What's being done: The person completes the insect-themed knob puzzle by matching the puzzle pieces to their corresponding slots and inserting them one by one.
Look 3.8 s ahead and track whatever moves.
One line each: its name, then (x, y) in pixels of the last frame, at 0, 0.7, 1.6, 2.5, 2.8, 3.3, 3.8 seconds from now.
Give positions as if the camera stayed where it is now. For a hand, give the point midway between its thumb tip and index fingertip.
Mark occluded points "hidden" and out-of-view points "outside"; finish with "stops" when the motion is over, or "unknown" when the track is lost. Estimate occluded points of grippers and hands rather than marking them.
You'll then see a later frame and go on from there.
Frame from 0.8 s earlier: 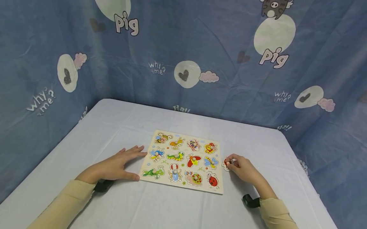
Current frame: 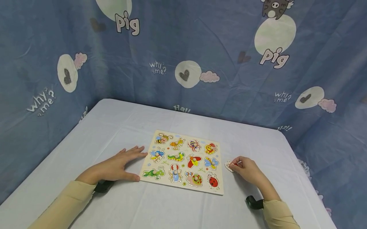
red ladybug puzzle piece: (231, 166) (233, 169) (231, 169) (217, 178) (214, 180) stops
right hand: (225, 166) (227, 168) (226, 169) (211, 176) (208, 178) stops

